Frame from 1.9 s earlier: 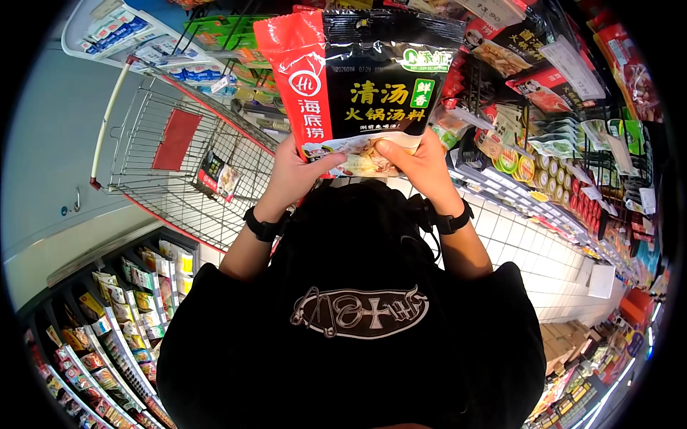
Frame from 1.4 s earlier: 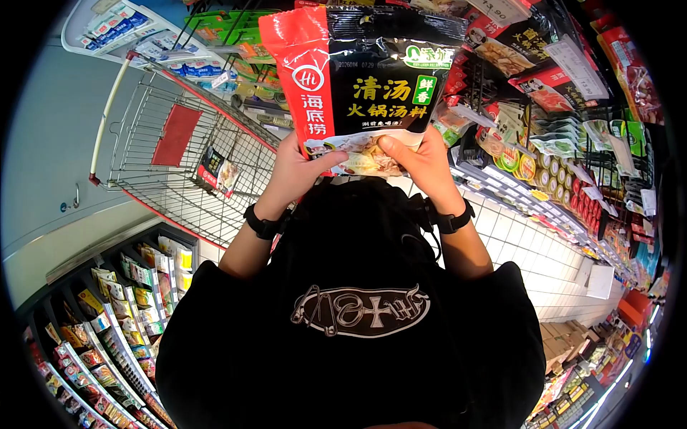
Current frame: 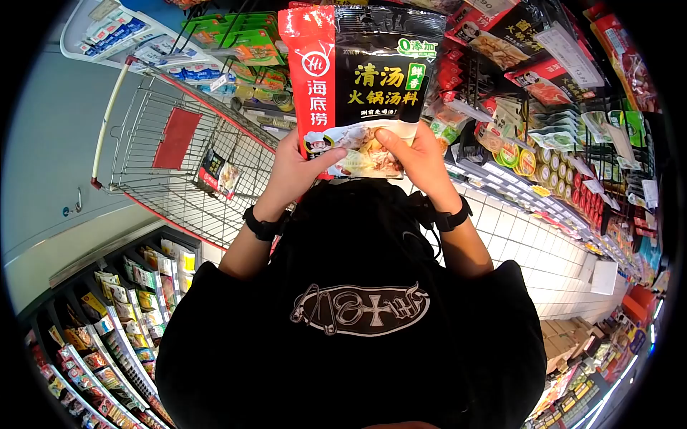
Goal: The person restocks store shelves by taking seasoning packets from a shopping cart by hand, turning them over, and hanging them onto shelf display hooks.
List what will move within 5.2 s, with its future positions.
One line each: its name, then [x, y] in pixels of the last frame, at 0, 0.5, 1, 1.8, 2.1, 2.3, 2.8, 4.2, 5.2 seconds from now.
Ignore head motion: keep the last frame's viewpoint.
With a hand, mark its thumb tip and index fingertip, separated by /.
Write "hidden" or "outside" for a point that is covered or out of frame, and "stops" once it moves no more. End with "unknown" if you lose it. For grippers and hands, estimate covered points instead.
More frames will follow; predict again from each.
black and red hot pot seasoning packet: [362, 88] [364, 102] [371, 81] [418, 48] [411, 32] [408, 35] [399, 27] [395, 1] outside
left hand: [343, 154]/[336, 129] [352, 174]/[312, 92] [353, 161]/[325, 87] outside outside outside [443, 11]/outside [467, 10]/outside [314, 156]/[308, 139]
right hand: [380, 136]/[376, 122] [390, 114]/[393, 90] [396, 110]/[398, 90] [460, 90]/[461, 69] [460, 76]/[459, 58] [457, 75]/[455, 59] [452, 63]/[454, 49] [465, 68]/[467, 43] [388, 106]/[374, 102]

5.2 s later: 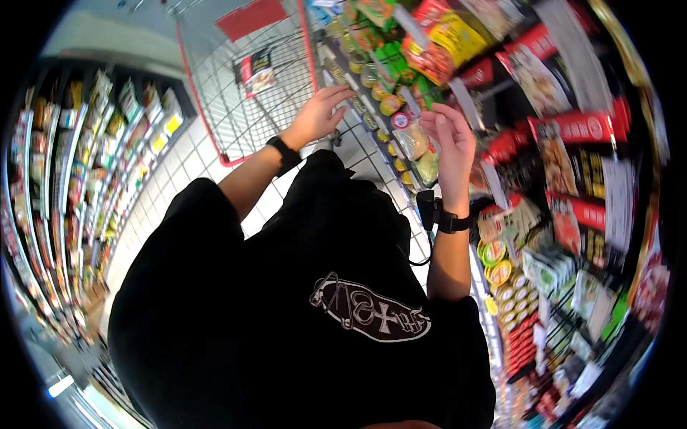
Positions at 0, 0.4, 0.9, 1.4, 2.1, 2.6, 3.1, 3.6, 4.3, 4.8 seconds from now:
black and red hot pot seasoning packet: [255, 72] [255, 72] [255, 72] [252, 72] [239, 24] [442, 135] [458, 194] [403, 135] [424, 112] [407, 88]
left hand: [345, 109]/[353, 93] [228, 141]/[222, 128] [213, 110]/[209, 95] [214, 112]/[215, 98] [234, 98]/[231, 77] [396, 137]/[400, 111] [450, 192]/[475, 177] [363, 135]/[397, 122] [366, 152]/[387, 80] [371, 114]/[386, 60]
right hand: [440, 117]/[432, 106] [297, 65]/[295, 59] [272, 74]/[280, 72] [262, 83]/[268, 86] [270, 59]/[274, 58] [420, 219]/[438, 187] [377, 253]/[456, 206] [365, 199]/[396, 156] [419, 166]/[482, 136] [414, 149]/[470, 119]

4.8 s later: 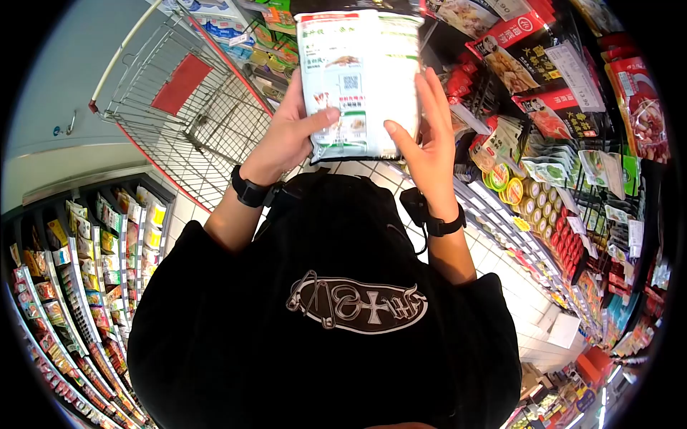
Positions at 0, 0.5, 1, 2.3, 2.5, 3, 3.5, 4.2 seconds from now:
black and red hot pot seasoning packet: [360, 77] [347, 76] [404, 83] [443, 99] [472, 104] [511, 96] [508, 67] [470, 14]
left hand: [341, 114]/[327, 63] [327, 89]/[354, 84] [360, 134]/[334, 54] [377, 125]/[365, 58] [396, 28]/outside [458, 14]/outside outside [323, 92]/[326, 78]
right hand: [389, 124]/[421, 76] [347, 154]/[372, 83] [412, 109]/[408, 95] [413, 129]/[420, 110] [451, 114]/[452, 98] [478, 89]/[484, 75] [480, 59]/[479, 47] [477, 23]/[474, 26]

